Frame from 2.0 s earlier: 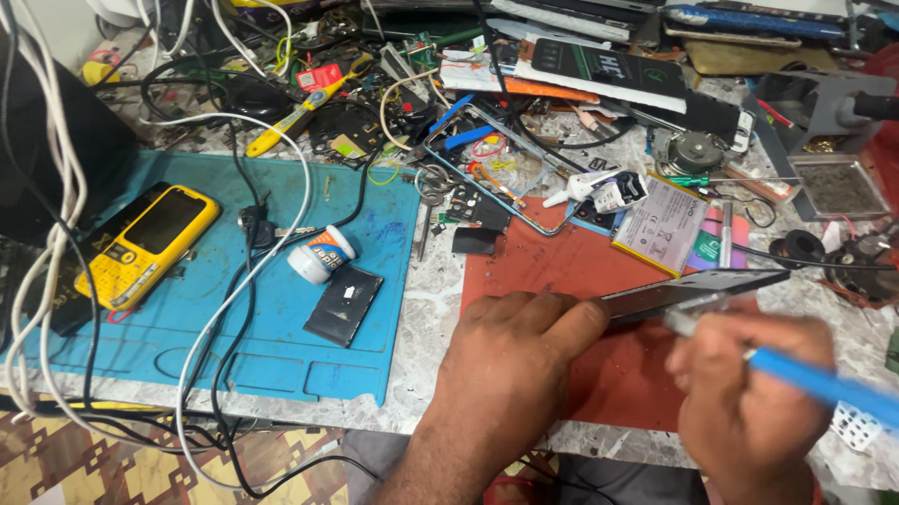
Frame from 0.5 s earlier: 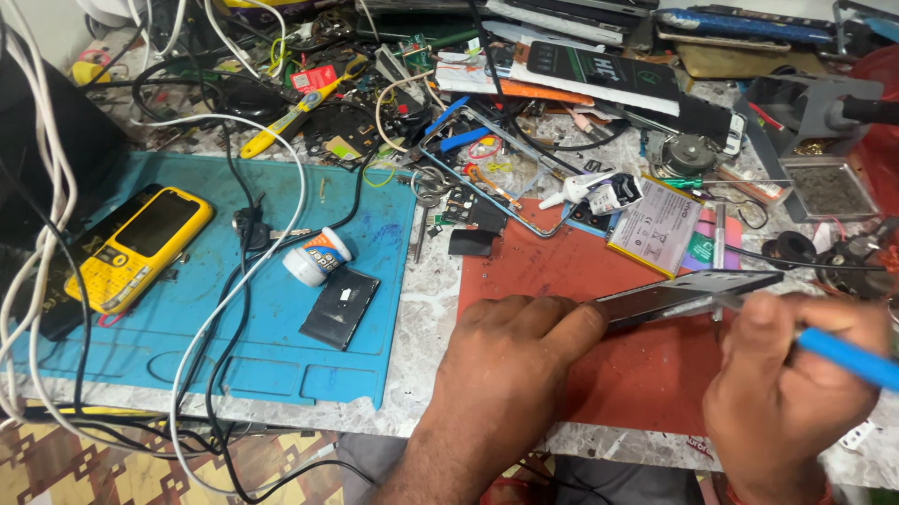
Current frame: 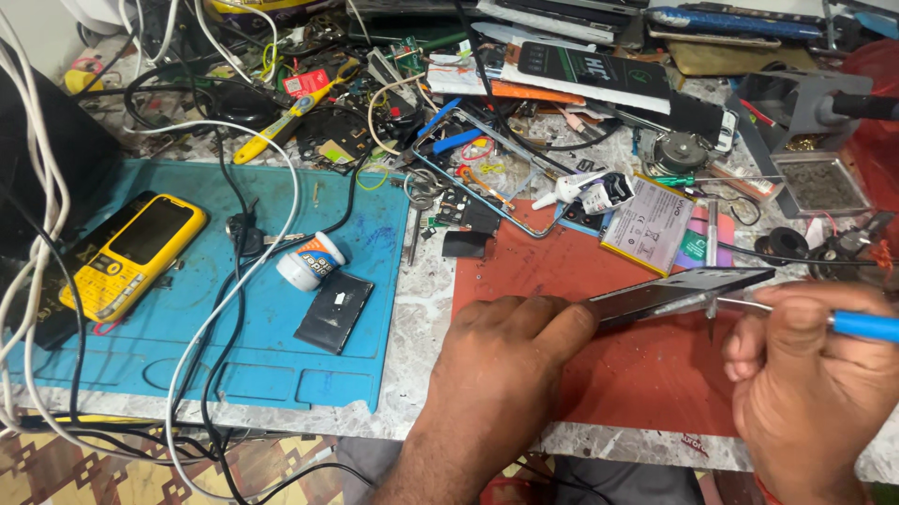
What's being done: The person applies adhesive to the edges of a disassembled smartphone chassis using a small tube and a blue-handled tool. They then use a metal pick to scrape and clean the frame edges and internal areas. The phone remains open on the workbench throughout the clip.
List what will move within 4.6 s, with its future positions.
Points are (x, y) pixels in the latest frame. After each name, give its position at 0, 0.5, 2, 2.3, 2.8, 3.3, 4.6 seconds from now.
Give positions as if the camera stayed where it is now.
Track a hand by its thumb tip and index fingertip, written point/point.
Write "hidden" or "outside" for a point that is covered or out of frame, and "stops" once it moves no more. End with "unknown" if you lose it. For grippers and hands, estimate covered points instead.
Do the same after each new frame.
blue-handled brush tool: (832, 321) (824, 317) (795, 333) (795, 342) (802, 337) (818, 338) (852, 408)
right hand: (814, 316)/(790, 325) (778, 292)/(785, 312) (726, 309)/(737, 324) (731, 307)/(750, 321) (729, 309)/(750, 319) (767, 300)/(775, 321) (837, 392)/(806, 364)

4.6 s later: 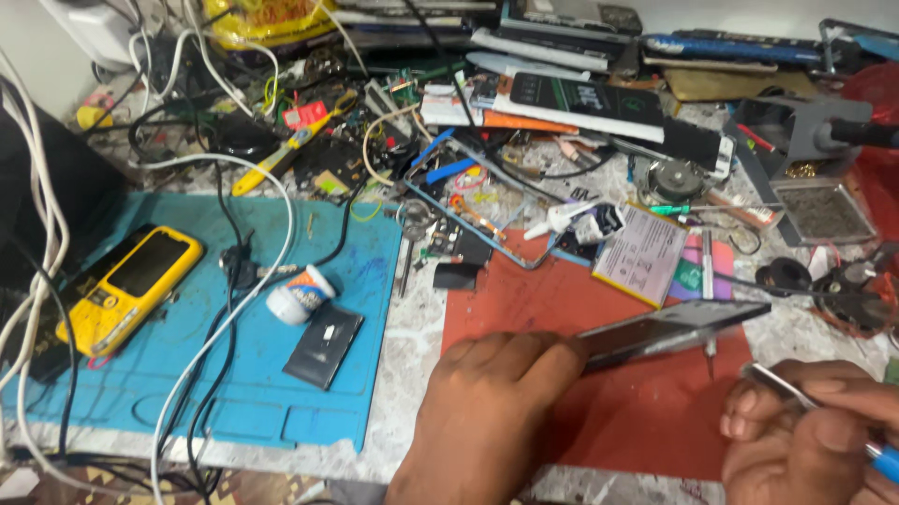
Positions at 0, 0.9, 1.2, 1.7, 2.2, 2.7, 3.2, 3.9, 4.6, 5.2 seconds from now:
black smartphone chassis: (663, 330) (647, 335) (646, 322) (643, 323) (639, 322) (627, 321) (622, 326) (607, 325) (606, 330) (621, 328)
blue-handled brush tool: (864, 447) (767, 418) (620, 430) (570, 424) (744, 478) (739, 383) (764, 429) hidden hidden hidden
left hand: (547, 392)/(569, 358) (539, 387)/(558, 355) (542, 368)/(552, 341) (538, 371)/(554, 340) (537, 358)/(545, 336) (536, 358)/(542, 338) (528, 364)/(536, 338) (513, 357)/(523, 330) (511, 365)/(522, 341) (524, 367)/(534, 341)
right hand: (847, 430)/(814, 398) (726, 395)/(758, 339) (609, 414)/(625, 353) (554, 426)/(550, 364) (696, 462)/(657, 399) (740, 393)/(767, 298) (743, 426)/(728, 414) outside outside (758, 438)/(751, 421)

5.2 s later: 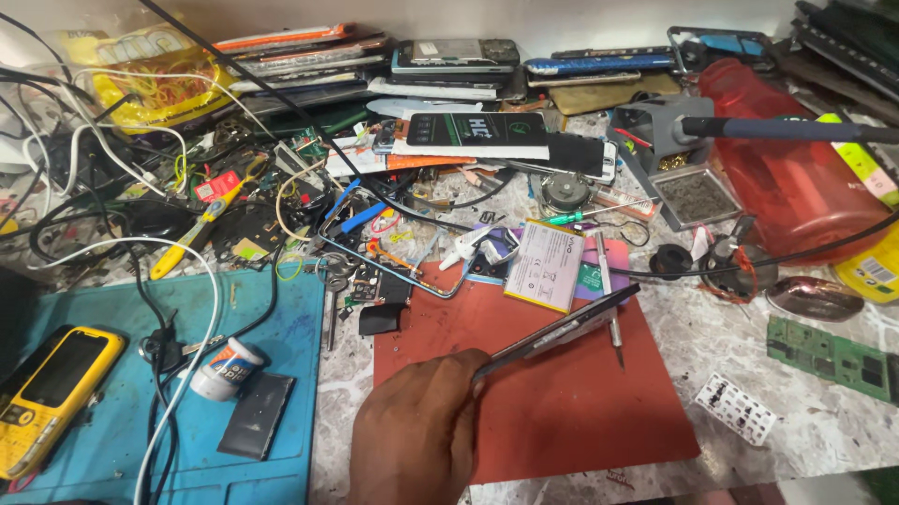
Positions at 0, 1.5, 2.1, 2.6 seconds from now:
black smartphone chassis: (553, 332) (570, 339) (573, 338) (575, 332)
blue-handled brush tool: hidden (712, 356) (658, 406) (674, 384)
left hand: (473, 388)/(477, 361) (484, 406)/(502, 372) (488, 403)/(506, 370) (492, 397)/(508, 366)
right hand: (699, 407)/(692, 392) (635, 347)/(641, 341) (608, 356)/(623, 358) (619, 344)/(628, 355)

